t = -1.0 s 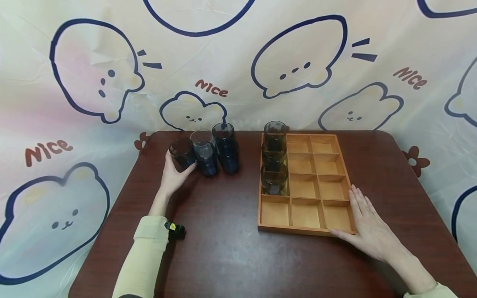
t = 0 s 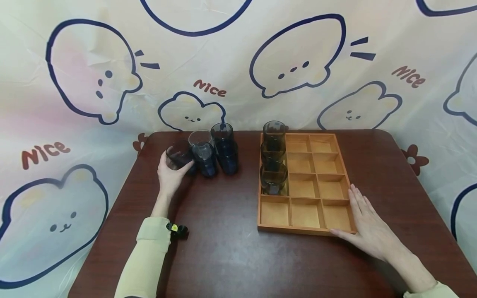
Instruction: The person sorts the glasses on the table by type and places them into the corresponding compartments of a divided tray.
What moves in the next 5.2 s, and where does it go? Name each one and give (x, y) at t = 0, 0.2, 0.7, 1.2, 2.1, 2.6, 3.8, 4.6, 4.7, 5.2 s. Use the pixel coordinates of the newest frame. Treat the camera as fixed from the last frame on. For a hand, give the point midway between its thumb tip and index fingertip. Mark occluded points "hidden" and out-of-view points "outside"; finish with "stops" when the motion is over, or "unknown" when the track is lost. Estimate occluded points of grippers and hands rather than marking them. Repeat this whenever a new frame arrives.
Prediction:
smoky dark glass tumbler: (180, 159) (178, 161) (176, 166) (199, 180) (241, 186) (264, 197) (274, 205) stops
left hand: (177, 154) (173, 155) (172, 160) (197, 173) (238, 184) (263, 195) (271, 205) (269, 207) (268, 207) (262, 205)

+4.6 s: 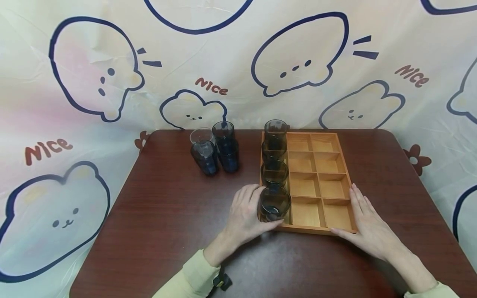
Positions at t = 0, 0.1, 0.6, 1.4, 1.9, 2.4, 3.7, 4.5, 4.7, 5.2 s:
left hand: (269, 205) (269, 205) (262, 203) (215, 179) (196, 167) (194, 163) (202, 157) (199, 158) (200, 158) (213, 155)

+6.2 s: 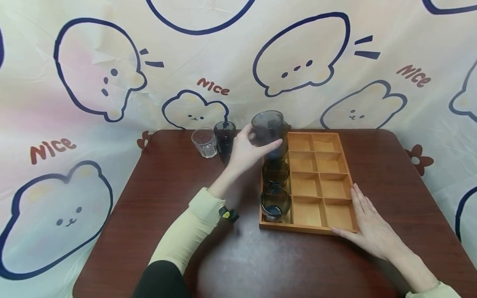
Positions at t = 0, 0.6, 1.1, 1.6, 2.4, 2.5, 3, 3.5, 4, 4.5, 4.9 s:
smoky dark glass tumbler: (270, 134) (293, 124) (305, 127) (306, 129) (308, 131) (308, 131) (306, 133) (304, 134) (303, 133) stops
left hand: (267, 131) (291, 122) (302, 130) (302, 133) (304, 129) (304, 129) (301, 132) (299, 133) (298, 128) (294, 124) (262, 131)

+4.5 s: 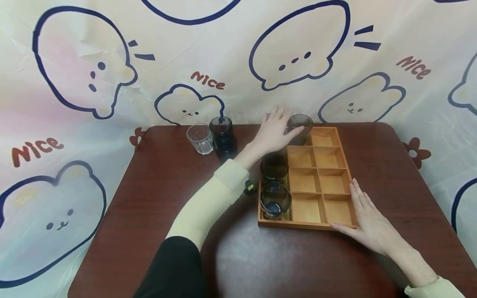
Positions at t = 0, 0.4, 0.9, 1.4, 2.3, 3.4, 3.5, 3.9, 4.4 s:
smoky dark glass tumbler: (227, 149) (227, 149) (227, 149) (226, 149) (226, 148) (228, 150) (230, 146) (235, 140) (263, 130)
left hand: (292, 120) (260, 127) (219, 138) (218, 147) (222, 146) (224, 141) (225, 139) (230, 131) (259, 122)

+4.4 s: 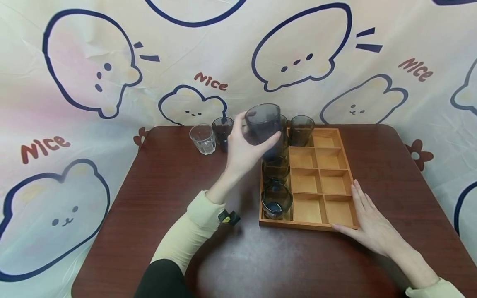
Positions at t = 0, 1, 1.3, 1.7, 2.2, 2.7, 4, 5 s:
smoky dark glass tumbler: (265, 130) (299, 140) (303, 142) (304, 145) (305, 147) stops
left hand: (261, 122) (296, 134) (299, 138) (300, 142) (300, 147) (299, 147) (300, 148) (283, 126)

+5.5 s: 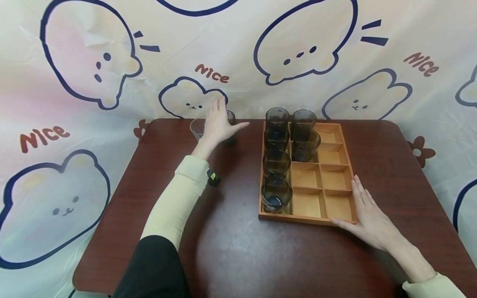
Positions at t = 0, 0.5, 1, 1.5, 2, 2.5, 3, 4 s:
smoky dark glass tumbler: (230, 128) (226, 127) (231, 128) (238, 123) (245, 119) (261, 116) (297, 133) (317, 161)
left hand: (231, 109) (220, 121) (226, 123) (238, 119) (241, 112) (256, 106) (294, 122) (313, 160)

